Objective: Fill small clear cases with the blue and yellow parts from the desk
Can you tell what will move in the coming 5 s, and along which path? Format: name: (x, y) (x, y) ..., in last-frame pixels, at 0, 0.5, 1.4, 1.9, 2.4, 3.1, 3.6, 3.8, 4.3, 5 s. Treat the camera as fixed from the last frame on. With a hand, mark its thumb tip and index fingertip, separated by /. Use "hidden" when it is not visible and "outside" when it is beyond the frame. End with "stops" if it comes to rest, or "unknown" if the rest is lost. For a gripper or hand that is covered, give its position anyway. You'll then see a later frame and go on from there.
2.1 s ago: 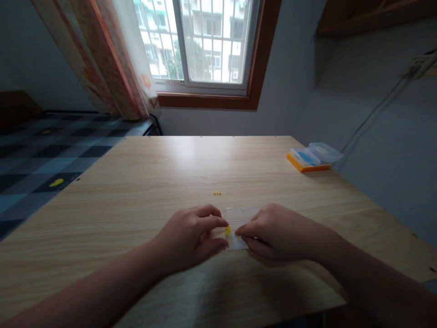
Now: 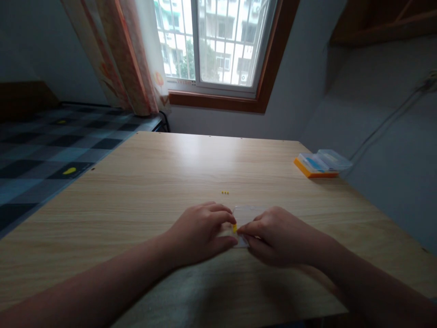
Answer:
left hand: (235, 241)/(236, 228) (235, 242)/(236, 228) (235, 241)/(237, 228) (235, 241)/(236, 228) (235, 242)/(236, 228) (235, 241)/(236, 228) (222, 227)/(221, 235) (216, 208)/(218, 210) (219, 205)/(222, 192) (216, 202)/(217, 189)
right hand: (252, 241)/(253, 249) (261, 239)/(260, 248) (256, 240)/(252, 250) (254, 240)/(250, 248) (254, 242)/(257, 251) (254, 242)/(258, 251) (281, 247)/(272, 259) (290, 183)/(277, 196) (246, 191)/(240, 189) (225, 193)/(224, 193)

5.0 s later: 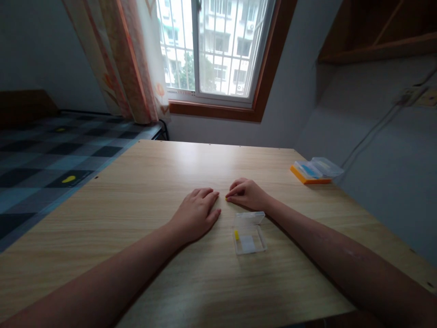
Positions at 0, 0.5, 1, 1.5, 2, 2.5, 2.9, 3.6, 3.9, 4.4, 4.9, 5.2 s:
three tiny yellow parts: (227, 199) (227, 199) (232, 211) (239, 224) (246, 240) (246, 243) (244, 243) (238, 242) stops
left hand: (218, 208)/(219, 195) (218, 209)/(219, 195) (216, 207)/(219, 200) (222, 233)/(222, 242) (228, 238)/(229, 246) (230, 242)/(237, 237) (231, 243)/(237, 235) stops
right hand: (226, 200)/(225, 200) (226, 198)/(225, 200) (278, 214)/(277, 218) (254, 239)/(248, 245) (251, 240)/(246, 245) (260, 251)/(246, 250) (254, 254)/(246, 255) (264, 245)/(253, 249) (260, 247)/(248, 250) (254, 249)/(248, 255) (252, 250)/(246, 254) (252, 250)/(243, 252)

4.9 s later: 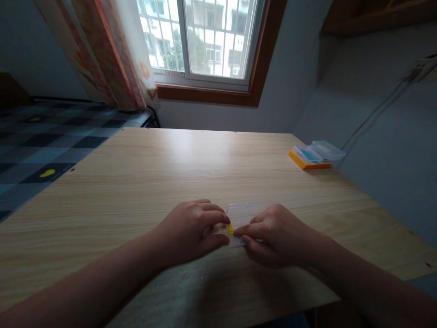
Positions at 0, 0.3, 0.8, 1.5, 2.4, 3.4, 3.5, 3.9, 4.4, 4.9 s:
right hand: (247, 241)/(240, 245) (247, 241)/(237, 243) (247, 242)/(238, 245) (245, 245)/(236, 247) (241, 245)/(242, 249) (249, 243)/(236, 245) (246, 244)/(235, 246) (242, 246)/(236, 247) (242, 249)/(237, 248) (239, 245)/(241, 248)

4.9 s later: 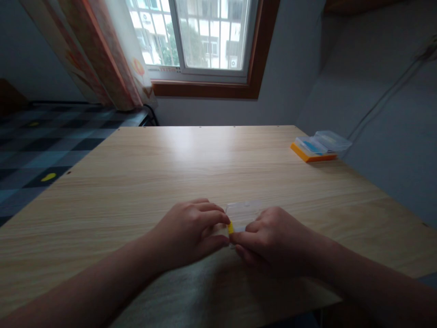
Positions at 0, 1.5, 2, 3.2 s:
small clear hinged case: (242, 226) (241, 229) (239, 228) (249, 210)
left hand: (226, 238)/(231, 229) (233, 247)/(235, 222) (228, 246)/(231, 237) (209, 198)/(216, 185)
right hand: (239, 245)/(242, 247) (253, 221)/(243, 221) (250, 244)/(243, 235) (262, 226)/(257, 214)

